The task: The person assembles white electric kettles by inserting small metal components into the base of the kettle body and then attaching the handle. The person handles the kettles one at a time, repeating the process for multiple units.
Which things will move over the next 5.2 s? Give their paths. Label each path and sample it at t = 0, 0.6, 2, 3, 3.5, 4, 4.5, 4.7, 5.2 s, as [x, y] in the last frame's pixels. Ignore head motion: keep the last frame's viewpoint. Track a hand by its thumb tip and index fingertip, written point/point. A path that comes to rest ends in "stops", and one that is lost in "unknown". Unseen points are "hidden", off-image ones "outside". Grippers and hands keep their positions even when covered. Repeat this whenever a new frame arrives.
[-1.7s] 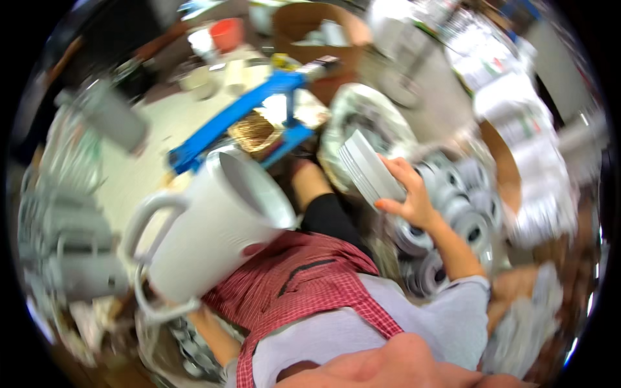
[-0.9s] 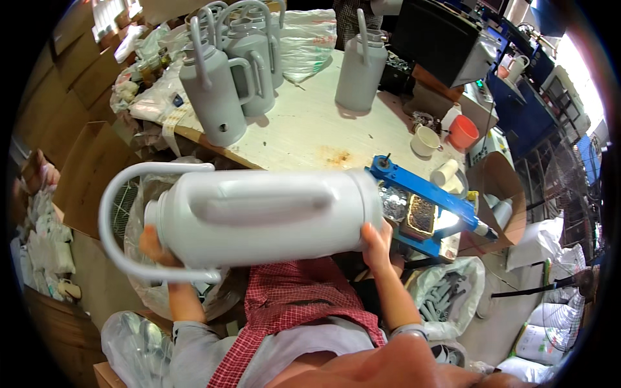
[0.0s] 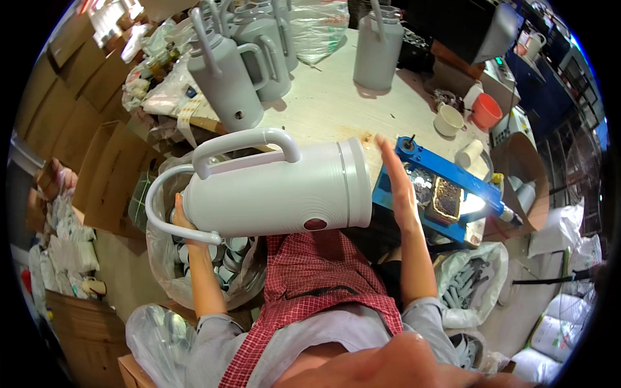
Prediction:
white kettle body with carry handle: [272, 190] [245, 168] [251, 66] [245, 72] stops
white kettle body with carry handle: [377, 53] [377, 53] [377, 53] [377, 53] [339, 88] [329, 236] [341, 230] [341, 228] [330, 227]
white kettle body with carry handle: [226, 85] [226, 85] [194, 81] [198, 88] stops
round white kettle base cap: [357, 182] [317, 206] [258, 111] stops
left hand: [176, 196]/[194, 190] [183, 131]/[182, 140] [216, 114]/[192, 112] [228, 166]/[222, 155] [255, 185]/[252, 185] [285, 151]/[317, 155] [315, 146]/[339, 152] [314, 162]/[340, 152] [306, 174]/[317, 155]
right hand: [395, 194]/[379, 146] [318, 172]/[322, 147] [265, 72]/[274, 72] [392, 13]/[416, 3] [384, 3]/[377, 9] [418, 186]/[418, 180] [445, 201]/[445, 196] [441, 184]/[440, 181] [414, 137]/[416, 139]

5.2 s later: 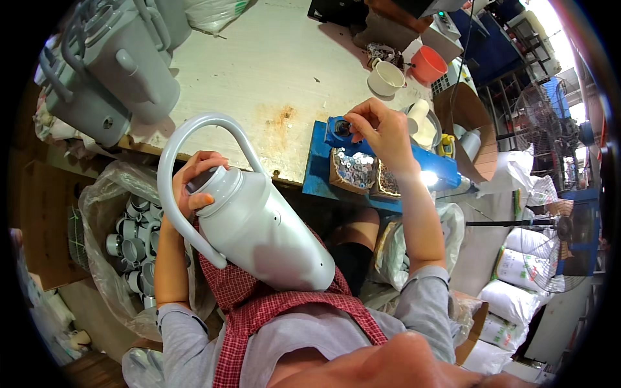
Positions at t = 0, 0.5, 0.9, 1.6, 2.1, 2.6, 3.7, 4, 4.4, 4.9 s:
white kettle body with carry handle: [264, 231] [258, 234] [264, 235] [263, 233] [262, 230] [241, 160] [352, 169] [321, 150] [305, 148] [342, 157]
left hand: [215, 202]/[225, 163] [199, 207]/[203, 169] [212, 209]/[199, 205] [199, 210]/[185, 210] [194, 209]/[182, 212] [127, 186]/[142, 175] [253, 141]/[262, 150] [235, 131]/[248, 127] [222, 125]/[239, 126] [255, 130]/[260, 146]
right hand: [351, 116]/[353, 117] [361, 166]/[361, 155] [359, 161]/[358, 157] [366, 174]/[363, 168] [365, 121]/[363, 114] [344, 188]/[348, 161] [424, 203]/[422, 200] [426, 232]/[430, 231] [410, 242]/[415, 245] [451, 235]/[461, 225]

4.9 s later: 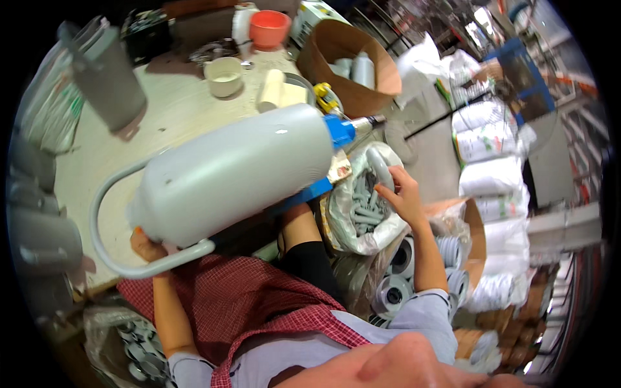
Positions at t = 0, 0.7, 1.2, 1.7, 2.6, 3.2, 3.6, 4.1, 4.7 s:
white kettle body with carry handle: [235, 177] [189, 192] [193, 186] [186, 198] [215, 169] [200, 161] [137, 254] [147, 266] [136, 275]
curved white side handle: [380, 170] [212, 129] [191, 127] [185, 160] [224, 110] [187, 114] [92, 214] [80, 249] [69, 300]
left hand: [137, 227]/[152, 235] [155, 221]/[167, 222] [156, 219]/[168, 218] [159, 214]/[168, 218] [173, 197]/[188, 201] [139, 181]/[165, 191] [98, 310]/[106, 292] [120, 349]/[126, 326] [128, 368]/[118, 347]
right hand: [380, 187]/[385, 169] [276, 179]/[238, 193] [199, 141]/[185, 119] [196, 167]/[170, 156] [235, 105]/[203, 102] [185, 121]/[174, 103] [263, 142]/[249, 110] [290, 146]/[286, 131] [229, 183]/[223, 177]

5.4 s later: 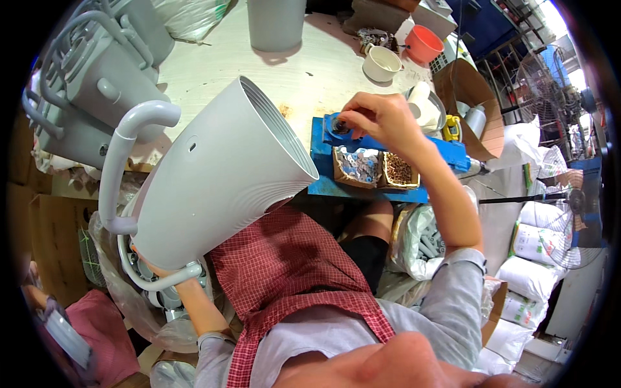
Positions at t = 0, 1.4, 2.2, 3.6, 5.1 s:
white kettle body with carry handle: [221, 177] [248, 176] [283, 152] [287, 146] [270, 151]
curved white side handle: [118, 150] [188, 140] [267, 111] [285, 88] [261, 89]
left hand: [140, 247]/[143, 226] [142, 233]/[156, 211] [160, 188]/[180, 173] [167, 155]/[189, 156] [161, 157]/[173, 155]
right hand: [345, 119]/[349, 116] [367, 116]/[361, 106] [383, 140]/[385, 120] [351, 109]/[347, 81] [339, 115]/[340, 91]

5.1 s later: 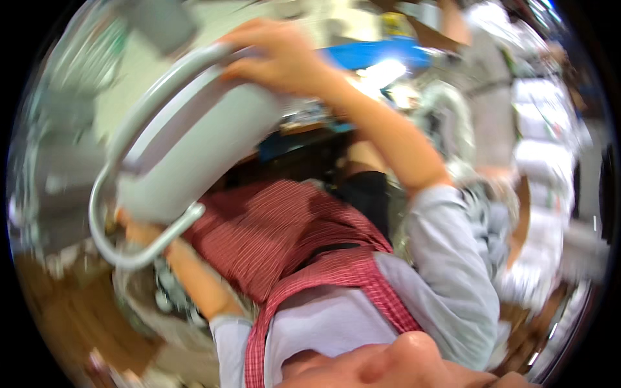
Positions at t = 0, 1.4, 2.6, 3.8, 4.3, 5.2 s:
white kettle body with carry handle: [199, 145] [279, 199] [235, 229] [102, 69] [81, 101] [81, 101]
white kettle body with carry handle: [157, 21] [157, 21] [157, 21] [157, 21] [157, 21] [259, 222]
round white kettle base cap: hidden [383, 143] [332, 151] [149, 96] [115, 108] [115, 108]
curved white side handle: [160, 97] [208, 164] [172, 194] [107, 60] [66, 123] [66, 123]
left hand: [123, 204]/[134, 194] [166, 239]/[179, 220] [146, 287]/[159, 274] [88, 233]/[85, 225] [130, 236]/[127, 230] [139, 240]/[157, 189]
right hand: [231, 76]/[220, 53] [385, 219]/[414, 155] [452, 175]/[356, 84] [109, 71]/[123, 72] unknown

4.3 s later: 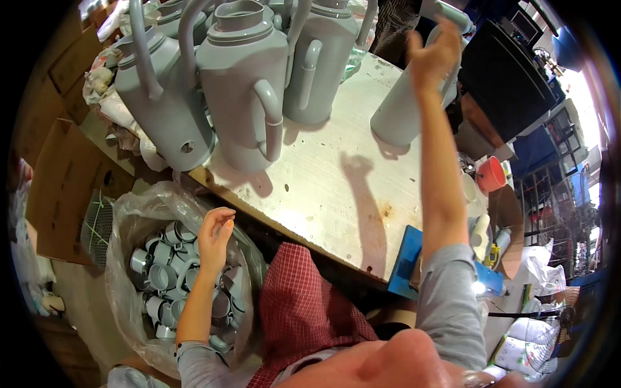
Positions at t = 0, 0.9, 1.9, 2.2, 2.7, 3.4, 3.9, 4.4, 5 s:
white kettle body with carry handle: [406, 105] [313, 308] [328, 314] [329, 314] [325, 315] [309, 320] [312, 324] [309, 299] [334, 233]
left hand: [231, 220]/[232, 212] [336, 284]/[356, 253] [326, 313]/[324, 288] [343, 320]/[341, 272] [347, 304]/[348, 269] [307, 306]/[304, 276] [293, 307]/[294, 278] [235, 280]/[243, 256] [244, 232]/[253, 210]
right hand: [405, 35]/[429, 25] [442, 284]/[444, 277] [458, 287]/[460, 284] [462, 240]/[462, 239] [456, 243]/[457, 242] [422, 255]/[425, 248] [437, 276]/[436, 273] [468, 249]/[471, 247] [449, 288]/[458, 270]

